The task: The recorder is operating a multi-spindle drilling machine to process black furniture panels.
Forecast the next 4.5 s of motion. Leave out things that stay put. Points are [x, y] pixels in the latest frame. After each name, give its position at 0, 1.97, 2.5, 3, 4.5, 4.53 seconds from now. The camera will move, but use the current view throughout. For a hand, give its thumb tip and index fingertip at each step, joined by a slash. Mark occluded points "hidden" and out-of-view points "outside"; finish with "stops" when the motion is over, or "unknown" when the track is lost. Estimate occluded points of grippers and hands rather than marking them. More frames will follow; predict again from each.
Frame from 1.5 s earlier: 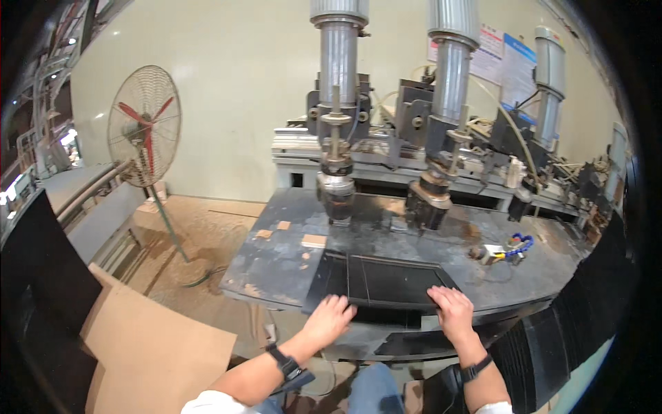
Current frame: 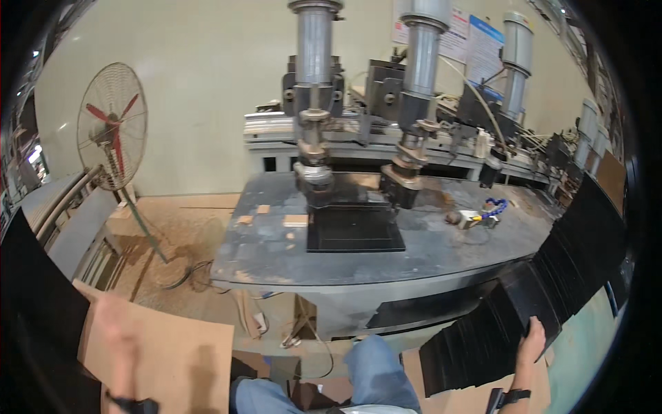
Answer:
black furniture panel: [530, 302] [350, 230] [349, 232] [276, 362] hidden hidden
black furniture panel: hidden hidden [457, 278] [360, 231] stops

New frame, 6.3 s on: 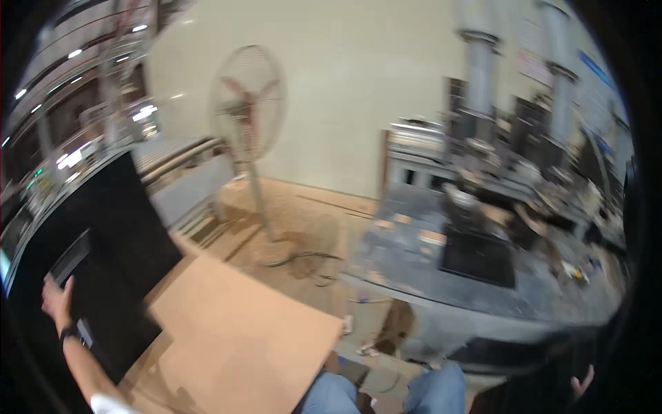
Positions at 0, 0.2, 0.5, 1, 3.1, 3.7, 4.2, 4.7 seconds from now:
black furniture panel: [478, 258] [478, 258] [478, 258] [437, 341] [64, 259] [64, 259] hidden hidden
black furniture panel: hidden [576, 374] [560, 360] [494, 275] [456, 312] [123, 296] [60, 254] hidden
black furniture panel: hidden hidden hidden hidden [507, 281] [476, 254] stops

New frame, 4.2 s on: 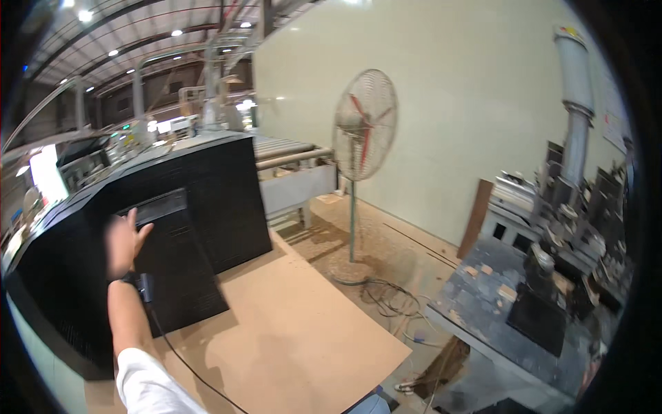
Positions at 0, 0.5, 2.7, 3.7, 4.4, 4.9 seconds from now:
black furniture panel: hidden hidden [546, 309] [527, 345] [208, 227] [149, 205]
black furniture panel: hidden hidden hidden [552, 330] [535, 312] [543, 317]

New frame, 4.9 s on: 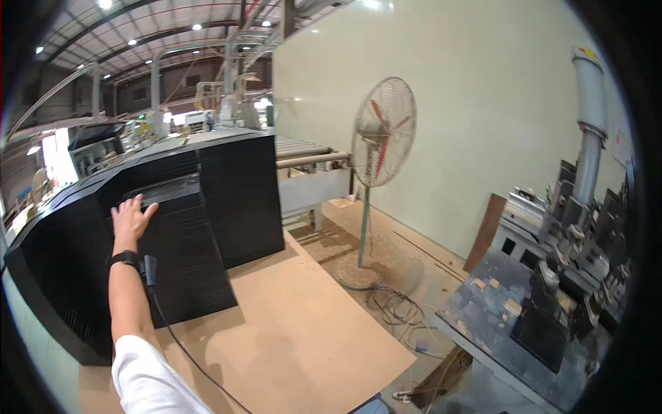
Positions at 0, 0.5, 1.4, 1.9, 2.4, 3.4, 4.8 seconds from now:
black furniture panel: [540, 335] [540, 335] [417, 372] [162, 179] [180, 184] [180, 184] hidden
black furniture panel: hidden hidden [520, 333] [533, 330] [530, 336] [479, 390] [182, 187]
black furniture panel: hidden hidden hidden hidden hidden [545, 357] [533, 334]
left hand: [158, 208]/[140, 193] [403, 309]/[410, 286] [343, 384]/[351, 381] [143, 198]/[144, 190] [140, 191]/[131, 176] [461, 397]/[472, 392] [228, 204]/[216, 186]

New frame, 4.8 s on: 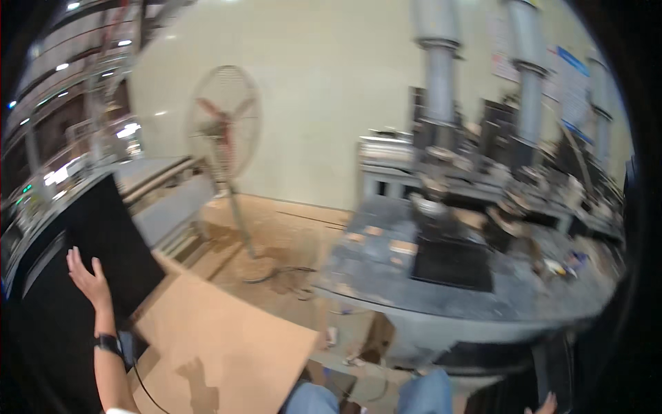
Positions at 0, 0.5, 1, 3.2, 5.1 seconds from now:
black furniture panel: [452, 264] [443, 266] [331, 373] hidden hidden
black furniture panel: [554, 371] [532, 331] [456, 267] [30, 265] [30, 265]
black furniture panel: hidden hidden hidden [539, 385] [452, 264]
left hand: [92, 258]/[76, 246] [452, 304]/[439, 275] [286, 385]/[295, 381] [481, 389]/[495, 352] [41, 269]/[25, 257]
right hand: [531, 410]/[550, 394] [550, 374]/[554, 358] [474, 302]/[477, 280] outside/[540, 413] unknown

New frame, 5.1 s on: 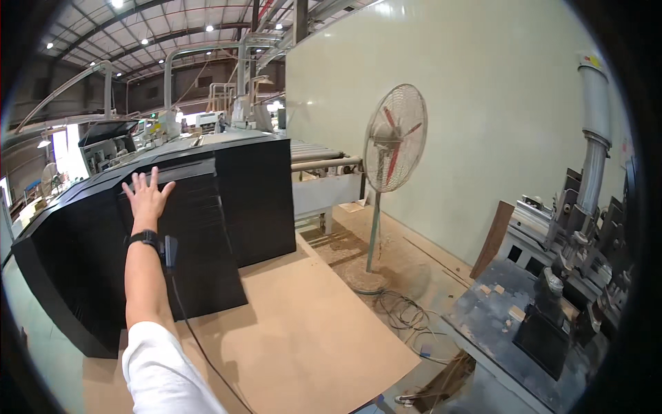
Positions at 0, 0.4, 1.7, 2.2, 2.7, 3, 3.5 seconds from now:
black furniture panel: [543, 341] [543, 341] [241, 208] [180, 170] hidden hidden hidden
black furniture panel: hidden hidden [541, 341] [546, 341] [546, 341] [547, 340] [492, 398]
left hand: [173, 185]/[157, 166] [315, 224]/[311, 200] [203, 225]/[209, 216] [179, 182]/[165, 164] [404, 285]/[413, 261] [519, 362]/[528, 340] [456, 399]/[470, 395]

